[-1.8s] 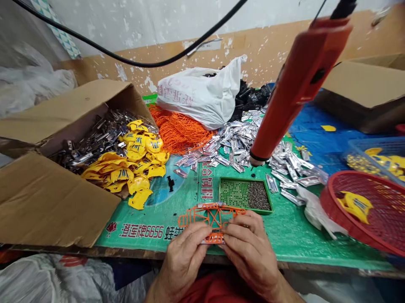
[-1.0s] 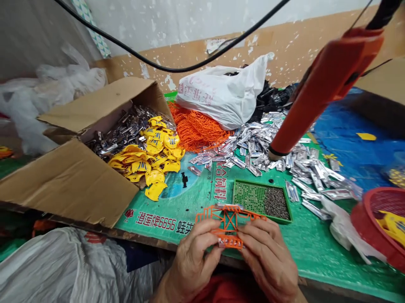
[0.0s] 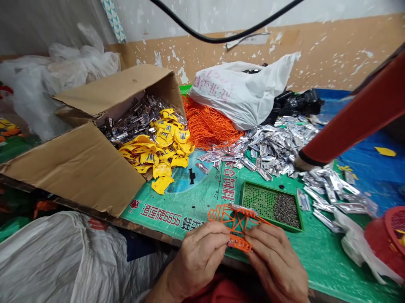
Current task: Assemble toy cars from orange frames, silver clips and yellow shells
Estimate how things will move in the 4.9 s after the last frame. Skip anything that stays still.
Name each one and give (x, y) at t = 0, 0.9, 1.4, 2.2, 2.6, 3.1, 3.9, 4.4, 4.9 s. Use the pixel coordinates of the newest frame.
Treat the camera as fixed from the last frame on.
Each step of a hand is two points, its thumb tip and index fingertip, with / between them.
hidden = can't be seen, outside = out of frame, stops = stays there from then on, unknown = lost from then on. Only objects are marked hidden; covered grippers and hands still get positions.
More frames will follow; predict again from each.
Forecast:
orange toy car frame with silver clips: (238, 225) (236, 227) (231, 226) (233, 228) (233, 231) stops
left hand: (222, 242)/(234, 242) (222, 240)/(235, 232) (225, 241)/(233, 244) (220, 245)/(232, 245) (219, 246)/(232, 249) stops
right hand: (250, 247)/(244, 242) (248, 246)/(241, 244) (242, 246)/(236, 246) (243, 249)/(237, 246) (243, 253)/(239, 248) (248, 254)/(245, 251) (242, 251)/(241, 253) (244, 255)/(243, 257) (241, 255)/(237, 254)

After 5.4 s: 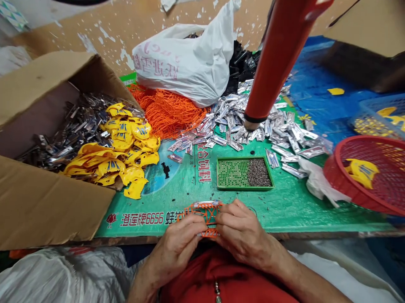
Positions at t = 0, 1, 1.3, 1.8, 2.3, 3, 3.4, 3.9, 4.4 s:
orange toy car frame with silver clips: (208, 218) (203, 214) (202, 213) (201, 214) (185, 211) (199, 199) (201, 199) (205, 199) (209, 201)
red electric screwdriver: (280, 57) (280, 57) (280, 57) (280, 57) (280, 57) (287, 88) (288, 96) (283, 99) (285, 98)
left hand: (201, 236)/(213, 236) (200, 232)/(209, 233) (203, 232)/(212, 231) (200, 229)/(204, 238) (185, 214)/(189, 220) (201, 202)/(204, 205) (203, 201)/(204, 206) (207, 201)/(209, 207) (210, 203)/(211, 211)
right hand: (211, 232)/(223, 240) (213, 232)/(211, 235) (214, 231)/(213, 235) (200, 230)/(199, 209) unknown

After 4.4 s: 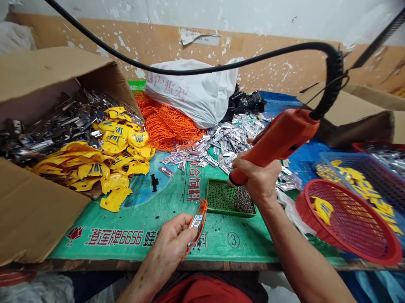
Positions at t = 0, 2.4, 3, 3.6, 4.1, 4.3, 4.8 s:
red electric screwdriver: (276, 145) (273, 204) (279, 210) (303, 143) (281, 148) stops
left hand: (200, 225)/(200, 234) (202, 233)/(198, 238) (200, 238)/(199, 239) (193, 231)/(193, 232) (198, 229)/(197, 230) (199, 226)/(197, 228) (204, 223)/(203, 224)
right hand: (234, 158)/(243, 153) (216, 220)/(234, 169) (211, 230)/(224, 192) (245, 159)/(253, 158) (238, 161)/(245, 162) (237, 160)/(244, 158) (237, 161)/(242, 162)

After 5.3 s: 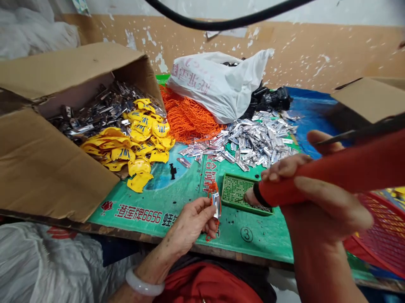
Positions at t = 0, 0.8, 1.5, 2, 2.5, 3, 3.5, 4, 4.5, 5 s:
red electric screwdriver: (339, 173) (312, 180) (316, 178) (319, 170) (325, 172) (326, 174) (334, 175) (334, 164) (324, 166) (323, 170)
left hand: (220, 205)/(218, 210) (218, 205)/(217, 211) (219, 205)/(218, 210) (221, 208)/(219, 213) (220, 208)/(219, 212) (221, 210)/(223, 213) (215, 208)/(212, 196) (220, 215)/(225, 212) (220, 214)/(224, 215) (216, 209)/(223, 206)
right hand: (293, 176)/(315, 134) (257, 196)/(276, 168) (262, 195)/(276, 160) (255, 193)/(269, 148) (256, 197)/(269, 149) (260, 197)/(272, 152) (263, 195)/(275, 150) (276, 188)/(284, 139) (268, 186)/(278, 138) (268, 189)/(279, 138)

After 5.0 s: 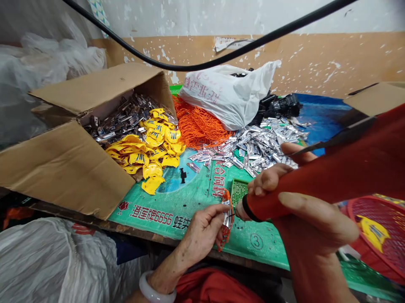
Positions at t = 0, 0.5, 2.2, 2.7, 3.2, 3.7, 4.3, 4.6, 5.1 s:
orange toy car frame with silver clips: (226, 217) (228, 215) (226, 221) (225, 219) (218, 213) (199, 222) (172, 244) (175, 215) (196, 197)
red electric screwdriver: (329, 175) (329, 174) (339, 202) (338, 207) (321, 151) (329, 132) (339, 107) stops
yellow toy car shell: (153, 184) (153, 184) (153, 184) (153, 184) (153, 184) (153, 184) (149, 169) (188, 172) (209, 199)
left hand: (227, 213)/(233, 211) (229, 214)/(225, 199) (232, 216)/(232, 219) (229, 217)/(228, 216) (215, 206)/(214, 207) (202, 216)/(204, 201) (179, 217)/(184, 217) (157, 191)/(183, 194) (209, 216)/(209, 188)
right hand: (278, 191)/(288, 146) (269, 201)/(279, 156) (235, 213)/(251, 217) (230, 229)/(246, 232) (268, 163)/(281, 142) (202, 172)/(205, 158) (142, 190)/(146, 183) (187, 162)/(183, 160) (206, 207)/(204, 188)

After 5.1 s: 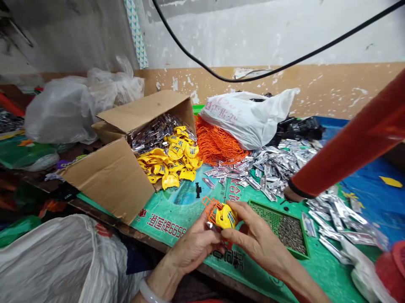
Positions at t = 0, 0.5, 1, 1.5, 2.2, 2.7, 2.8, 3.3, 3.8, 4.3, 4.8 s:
orange toy car frame with silver clips: (213, 214) (230, 228) (239, 235) (240, 237) (234, 236) (233, 235) (234, 236) (233, 235) (230, 234) (230, 235) (234, 243)
yellow toy car shell: (225, 218) (261, 222) (261, 239) (259, 241) (256, 243) (254, 244) (254, 244) (255, 246) (258, 242) (257, 243) (243, 229)
left hand: (226, 236)/(225, 207) (237, 245)/(238, 218) (236, 256)/(255, 237) (236, 257)/(257, 241) (233, 261)/(256, 242) (232, 262)/(258, 246) (234, 262)/(259, 247) (233, 261)/(257, 249) (232, 264)/(260, 240) (232, 264)/(261, 242) (240, 249)/(248, 256)
right hand: (223, 226)/(220, 206) (266, 237)/(257, 204) (274, 261)/(261, 217) (272, 263)/(260, 219) (267, 265)/(255, 220) (264, 264)/(253, 220) (263, 263)/(252, 220) (264, 268)/(253, 221) (264, 266)/(257, 220) (262, 266)/(255, 221) (239, 242)/(238, 210)

